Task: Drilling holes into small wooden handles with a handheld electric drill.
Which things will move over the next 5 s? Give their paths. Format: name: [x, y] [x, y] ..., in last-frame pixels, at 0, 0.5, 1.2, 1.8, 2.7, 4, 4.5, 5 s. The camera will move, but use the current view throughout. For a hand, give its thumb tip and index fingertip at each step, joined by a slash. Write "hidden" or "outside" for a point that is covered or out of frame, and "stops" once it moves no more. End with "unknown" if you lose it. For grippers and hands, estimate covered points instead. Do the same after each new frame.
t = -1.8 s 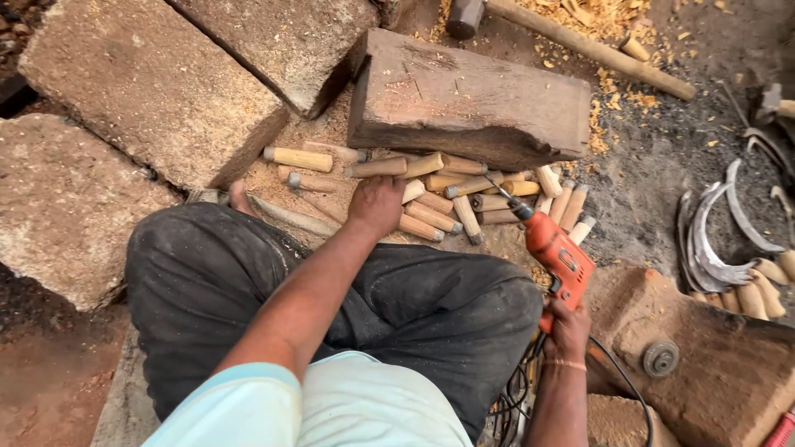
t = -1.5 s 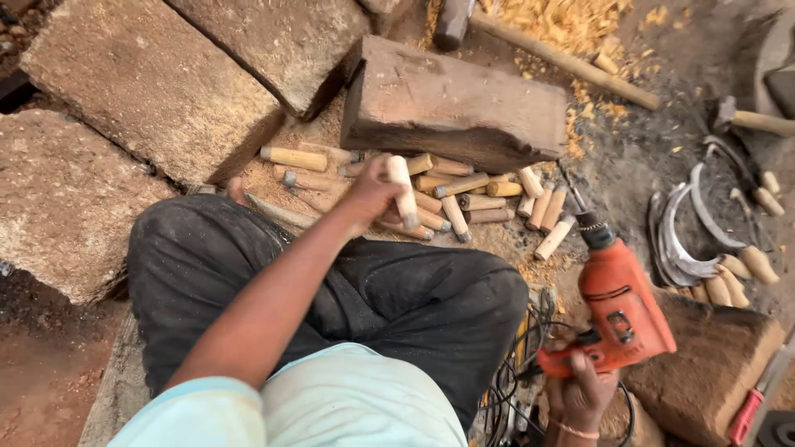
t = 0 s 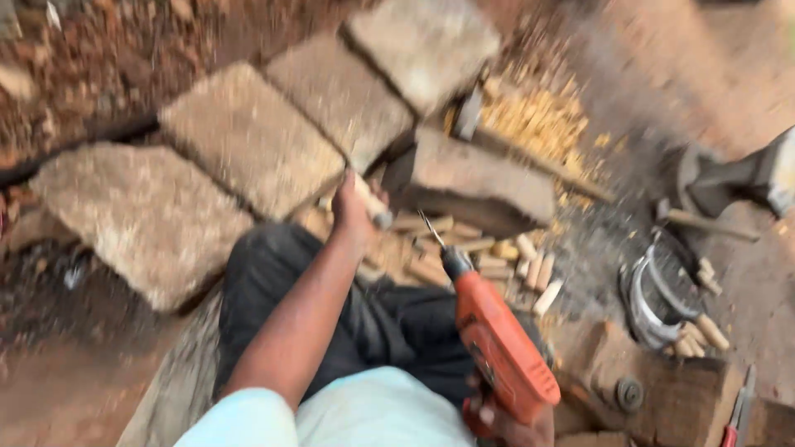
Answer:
orange electric drill: [497, 341] [470, 326] [462, 318] [446, 315] [444, 341] [439, 340] [436, 328] [449, 310]
pale wooden handle with metal ferrule: [369, 200] [364, 189] [370, 189] [364, 178] stops
left hand: [346, 173]/[360, 177] [339, 163]/[352, 165] [359, 158]/[365, 163] [366, 151]/[365, 158] [382, 161]/[366, 156] [386, 165]/[373, 161] [384, 164]/[372, 163] [366, 156]/[366, 154]
right hand: [487, 439]/[495, 386] [465, 399]/[470, 351] [462, 381]/[471, 339] [444, 377]/[468, 315] [460, 371]/[466, 337] [447, 372]/[463, 334] [428, 369]/[459, 320] [438, 372]/[456, 329]

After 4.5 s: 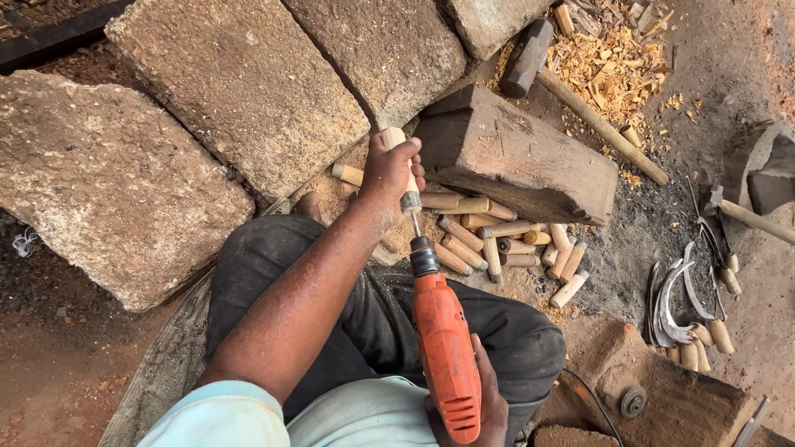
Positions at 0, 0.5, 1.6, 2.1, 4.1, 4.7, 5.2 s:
orange electric drill: [445, 346] [465, 334] [453, 342] [452, 338] [462, 326] [461, 327] [430, 312]
pale wooden handle with metal ferrule: [402, 168] [398, 165] [404, 161] [404, 161] [402, 156] [399, 151] [380, 151]
left hand: [418, 145]/[401, 136] [400, 133]/[398, 126] [410, 127]/[404, 124] [414, 131]/[403, 124] [407, 120]/[399, 113] [408, 119]/[399, 108] [382, 117]/[389, 113]
right hand: [430, 390]/[471, 343] [443, 404]/[469, 356] [434, 400]/[483, 336] [433, 402]/[484, 334] [492, 358]/[457, 343] [484, 335]/[464, 320] [415, 403]/[448, 337]

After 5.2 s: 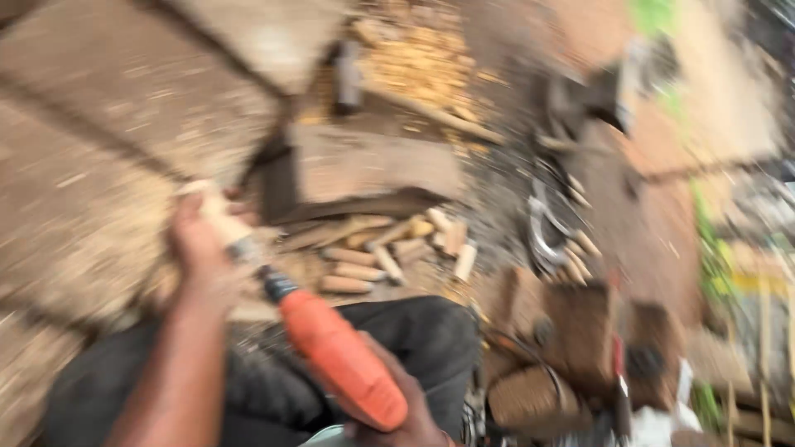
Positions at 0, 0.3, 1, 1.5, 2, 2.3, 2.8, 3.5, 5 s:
orange electric drill: [338, 354] [352, 354] [371, 355] [362, 349] [355, 335] [368, 318] [385, 320] [372, 308] hidden
pale wooden handle with metal ferrule: [221, 221] [227, 223] [248, 200] [244, 194] [242, 196] [240, 198] [245, 199] [238, 194] [252, 169]
left hand: [205, 188]/[213, 180] [207, 182]/[214, 184] [245, 168]/[232, 157] [241, 163]/[226, 150] [235, 162]/[221, 150] [228, 163]/[217, 156] [225, 167]/[219, 155] [218, 155]/[212, 151] [264, 171]/[235, 147]
right hand: outside/[366, 367] [371, 439]/[373, 343] [395, 390]/[397, 338] [357, 414]/[387, 327] [355, 404]/[380, 317] [371, 398]/[372, 353] [392, 405]/[388, 352] [375, 390]/[371, 343] unknown

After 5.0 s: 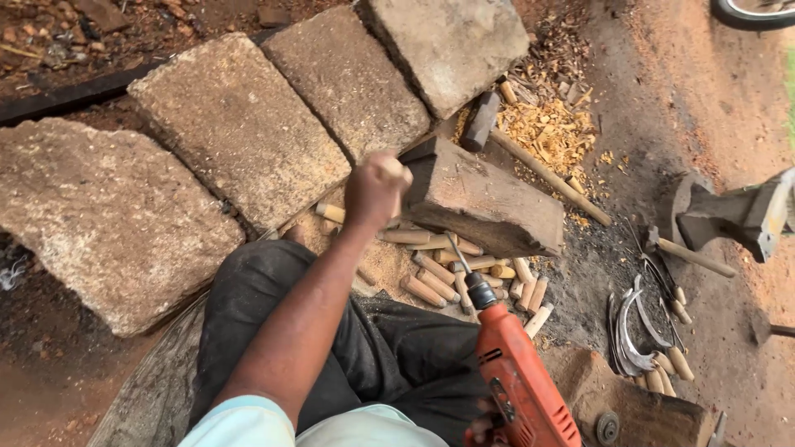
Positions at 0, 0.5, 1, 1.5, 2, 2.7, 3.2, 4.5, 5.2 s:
orange electric drill: hidden hidden [479, 346] [478, 339] [467, 338] hidden hidden [442, 361] [438, 352]
pale wooden handle with metal ferrule: [393, 170] [376, 167] [371, 172] [373, 175] [380, 181] [378, 184] [380, 185] [385, 188] [385, 190]
left hand: [401, 174]/[387, 150] [378, 162]/[385, 155] [354, 146]/[373, 159] [358, 149]/[375, 163] [371, 154]/[383, 168] [375, 159]/[384, 173] [378, 160]/[385, 176] [400, 178]/[398, 177] [399, 179]/[396, 174]

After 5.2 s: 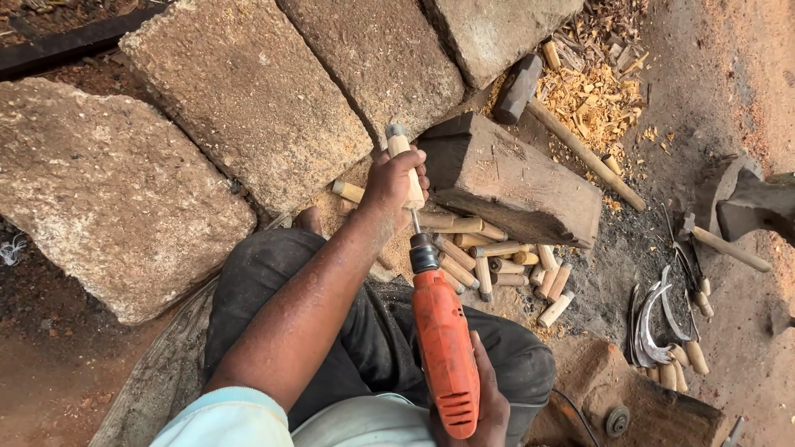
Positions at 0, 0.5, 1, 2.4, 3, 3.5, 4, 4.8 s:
orange electric drill: [445, 343] [450, 333] [462, 330] [445, 335] [473, 326] [473, 335] [470, 328] [465, 316]
left hand: [423, 157]/[419, 150] [417, 151]/[411, 150] [415, 143]/[414, 143] [431, 157]/[425, 150] [420, 139]/[416, 139] [424, 139]/[419, 143] [430, 145]/[426, 145] [429, 145]/[423, 147]
right hand: [461, 374]/[464, 340] [438, 385]/[475, 330] [441, 403]/[455, 360] [425, 393]/[473, 333] [445, 396]/[457, 352] [451, 406]/[463, 366] unknown

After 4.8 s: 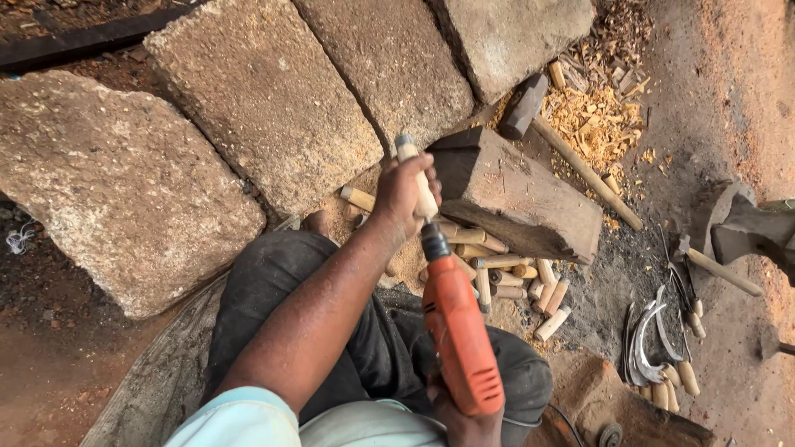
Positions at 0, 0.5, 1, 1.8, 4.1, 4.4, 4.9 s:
orange electric drill: [461, 328] [468, 331] [453, 326] [486, 359] hidden [569, 345] [558, 349]
pale wooden handle with metal ferrule: [417, 176] [409, 172] [416, 173] [396, 174] hidden hidden hidden
left hand: [431, 160]/[425, 161] [425, 156]/[422, 156] [438, 167]/[430, 161] [415, 163]/[409, 163] outside outside [429, 246]/[433, 236]
right hand: [436, 393]/[456, 355] [437, 400]/[451, 361] [430, 386]/[461, 338] [464, 435]/[473, 370] [517, 268]/[504, 266] [566, 389]/[551, 372] [556, 399]/[540, 359]

